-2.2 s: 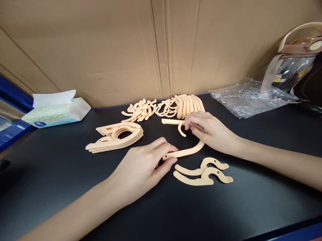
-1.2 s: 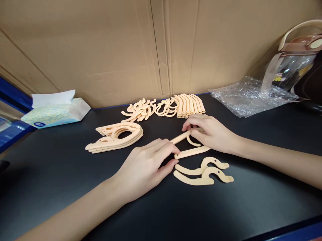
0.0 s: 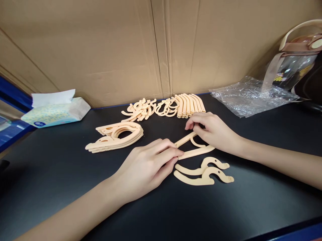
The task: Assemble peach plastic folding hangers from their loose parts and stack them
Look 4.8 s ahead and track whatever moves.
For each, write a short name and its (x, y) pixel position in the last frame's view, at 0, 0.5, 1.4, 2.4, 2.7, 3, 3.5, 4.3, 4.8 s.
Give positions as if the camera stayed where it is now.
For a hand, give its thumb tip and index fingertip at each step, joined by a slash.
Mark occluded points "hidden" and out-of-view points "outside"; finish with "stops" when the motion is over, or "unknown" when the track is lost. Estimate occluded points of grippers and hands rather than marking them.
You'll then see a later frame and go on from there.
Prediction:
peach folding hanger body with hook: (197, 143) (197, 144) (197, 144) (197, 144) (197, 144) (197, 144) (197, 144) (194, 152) (190, 151)
peach curved hanger extension arm: (206, 177) (206, 177) (204, 178) (177, 129) (177, 130) (174, 140) (172, 158) (171, 158) (170, 156)
left hand: (175, 158)/(185, 156) (195, 199)/(201, 172) (185, 177)/(198, 174) (159, 138)/(166, 137) (157, 137)/(167, 136) (166, 146)/(173, 140) (181, 162)/(172, 159) (173, 158)/(172, 160) (172, 158)/(172, 157)
right hand: (196, 126)/(188, 132) (195, 124)/(189, 132) (195, 125)/(188, 133) (193, 124)/(190, 132) (191, 129)/(186, 133) (189, 137)/(183, 139) (186, 155)/(180, 153) (181, 159)/(181, 149) (182, 162)/(188, 151)

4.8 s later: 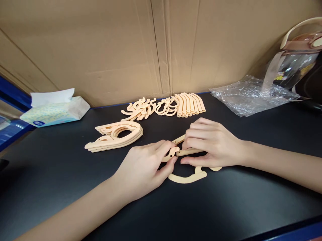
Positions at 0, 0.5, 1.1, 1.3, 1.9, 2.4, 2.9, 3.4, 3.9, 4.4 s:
peach folding hanger body with hook: (190, 150) (189, 148) (191, 127) (191, 125) (193, 123) (192, 122) (191, 123) (193, 119) (193, 120) (196, 121)
peach curved hanger extension arm: (170, 155) (170, 156) (169, 156) (169, 155) (169, 155) (169, 155) (168, 153) (169, 149) stops
left hand: (172, 157)/(172, 156) (173, 159)/(172, 158) (174, 159)/(175, 154) (174, 158)/(175, 151) (174, 157)/(174, 152) (173, 158)/(174, 153) (171, 154)/(172, 152) (170, 151)/(165, 160) (167, 152)/(162, 161) (168, 153)/(163, 162)
right hand: (182, 161)/(188, 150) (183, 152)/(187, 152) (182, 149)/(183, 147) (181, 147)/(186, 147) (184, 146)/(182, 146) (186, 146)/(184, 149) (187, 143)/(184, 148) (181, 145)/(182, 146) (182, 151)/(183, 148) (182, 152)/(184, 149)

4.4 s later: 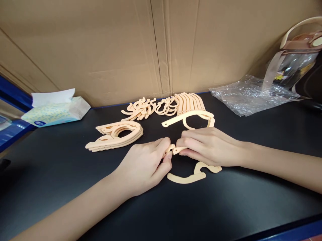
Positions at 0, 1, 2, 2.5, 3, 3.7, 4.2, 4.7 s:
peach curved hanger extension arm: (169, 149) (168, 152) (170, 155) (169, 155) (170, 156) stops
left hand: (168, 152)/(163, 162) (172, 155)/(163, 161) (170, 156)/(161, 161) (174, 157)/(164, 160) (181, 160)/(162, 162) (175, 158)/(162, 162) stops
right hand: (181, 152)/(184, 149) (182, 153)/(184, 150) (182, 155)/(186, 152) (183, 158)/(185, 154) stops

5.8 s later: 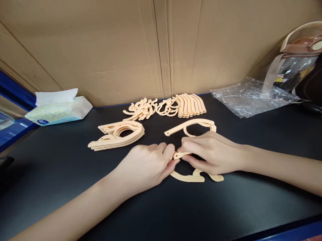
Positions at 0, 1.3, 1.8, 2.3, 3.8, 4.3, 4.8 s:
peach folding hanger body with hook: (196, 126) (193, 126) (190, 137) (191, 139) (191, 142) (188, 140) (186, 139)
peach curved hanger extension arm: (170, 161) (166, 161) (167, 160) (167, 162) (164, 160) (171, 138) (184, 147)
left hand: (174, 158)/(164, 163) (172, 156)/(163, 164) (172, 155)/(163, 162) (179, 162)/(164, 162) (188, 176)/(166, 165) (175, 162)/(180, 162) (165, 170)/(187, 167)
right hand: (187, 156)/(185, 156) (184, 155)/(182, 155) (187, 136)/(188, 138) (185, 131)/(183, 134) (183, 134)/(181, 133) stops

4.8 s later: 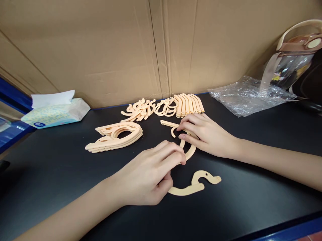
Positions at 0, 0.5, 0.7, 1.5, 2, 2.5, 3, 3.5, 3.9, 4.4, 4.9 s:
peach folding hanger body with hook: (184, 139) (180, 138) (179, 138) (179, 139) (179, 141) (169, 151) (167, 151) (168, 150) (168, 149) (175, 146) (169, 145)
peach curved hanger extension arm: (182, 147) (168, 145) (164, 141) (167, 139) (166, 137) (170, 137) (171, 140) (171, 143) (170, 143) (172, 141) hidden
peach curved hanger extension arm: (195, 185) (195, 185) (195, 185) (195, 185) (195, 185) (195, 185) (195, 185) (173, 202) (195, 173) (195, 166) (188, 135)
left hand: (163, 171)/(185, 168) (166, 150)/(174, 145) (163, 145)/(168, 142) (165, 147)/(167, 149) (170, 146)/(166, 145) (161, 144)/(163, 145) (160, 143)/(163, 142) (154, 148)/(164, 143) (149, 148)/(161, 143) (173, 154)/(173, 150) (169, 152)/(170, 144)
right hand: (181, 136)/(178, 132) (180, 137)/(178, 134) (180, 138)/(176, 135) (180, 140)/(176, 137) (180, 138)/(177, 135) (185, 142)/(178, 145) (185, 179)/(187, 166) (188, 204)/(185, 203) (190, 158)/(198, 166) (182, 165)/(196, 156) (195, 136)/(192, 136)

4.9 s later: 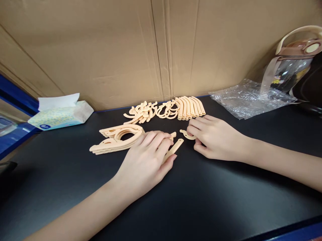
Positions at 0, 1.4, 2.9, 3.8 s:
peach folding hanger body with hook: (172, 147) (171, 147) (174, 152) (175, 154)
peach curved hanger extension arm: hidden (171, 139) (174, 143) (176, 146)
peach curved hanger extension arm: (190, 137) (189, 137) (192, 147) (194, 152)
left hand: (172, 153)/(172, 146) (176, 153)/(168, 157) (179, 159)/(176, 160) (180, 162)/(182, 157)
right hand: (197, 138)/(194, 138) (188, 141)/(193, 146) (188, 151)/(194, 152) (187, 155)/(198, 152)

